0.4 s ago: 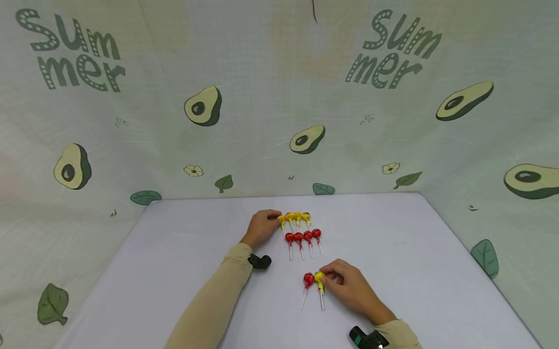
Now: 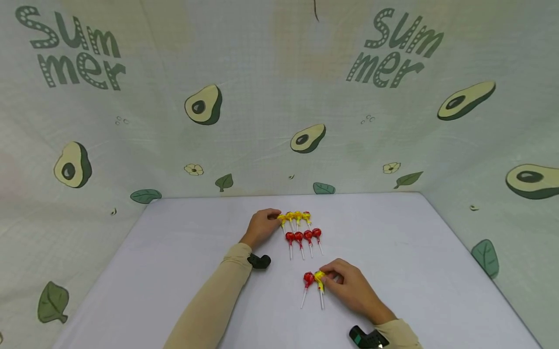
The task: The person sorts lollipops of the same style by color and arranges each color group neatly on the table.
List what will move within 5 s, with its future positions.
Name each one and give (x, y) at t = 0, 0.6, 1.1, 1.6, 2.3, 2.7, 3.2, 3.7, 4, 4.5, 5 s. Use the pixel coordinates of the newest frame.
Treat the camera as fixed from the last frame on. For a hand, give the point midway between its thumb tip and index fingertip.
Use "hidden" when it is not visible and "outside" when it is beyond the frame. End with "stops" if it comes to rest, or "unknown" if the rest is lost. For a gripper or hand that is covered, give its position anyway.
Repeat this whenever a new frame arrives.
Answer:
left hand: (282, 219) (281, 218) (281, 217) (280, 217) (276, 219) (289, 234) (301, 261) (308, 275) (310, 279) stops

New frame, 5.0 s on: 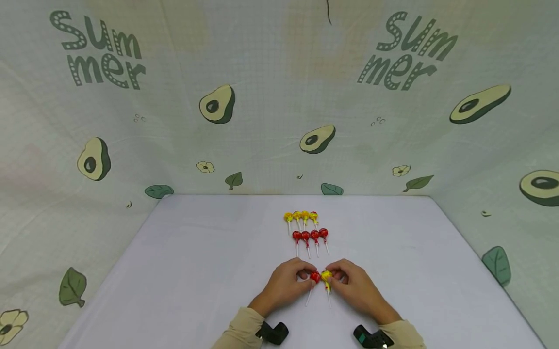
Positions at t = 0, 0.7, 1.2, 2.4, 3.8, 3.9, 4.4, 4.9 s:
yellow lollipop: (326, 280) (326, 281) (329, 278) (330, 273) (331, 257) (329, 253) (327, 242) (330, 230)
right hand: (330, 279) (328, 281) (332, 278) (334, 274) (334, 255) (333, 252) (330, 240) (333, 227)

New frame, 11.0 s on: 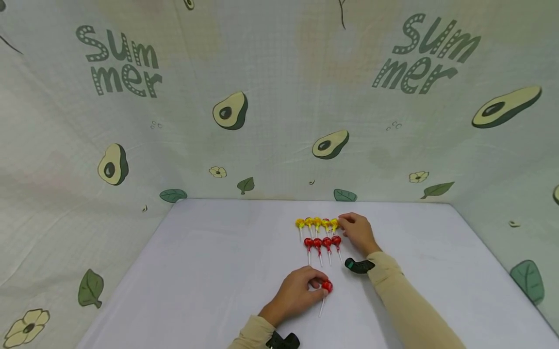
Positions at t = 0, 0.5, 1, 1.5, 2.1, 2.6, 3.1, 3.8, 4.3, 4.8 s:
red lollipop: (327, 289) (326, 289) (327, 289) (327, 289) (327, 289) (328, 289) (327, 288) (322, 281) (313, 270) (302, 259)
left hand: (331, 291) (331, 291) (330, 290) (330, 291) (331, 291) (332, 292) (331, 290) (327, 282) (317, 272) (305, 261)
right hand: (343, 220) (352, 223) (355, 231) (358, 243) (370, 256) (372, 257) (372, 258) stops

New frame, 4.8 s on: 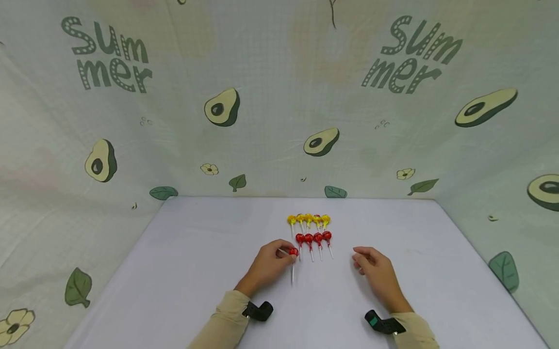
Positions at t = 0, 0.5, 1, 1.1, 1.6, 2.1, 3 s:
red lollipop: (293, 255) (289, 248) (289, 244) stops
left hand: (297, 257) (293, 250) (292, 244) (293, 243) (294, 241) (294, 242) (288, 239)

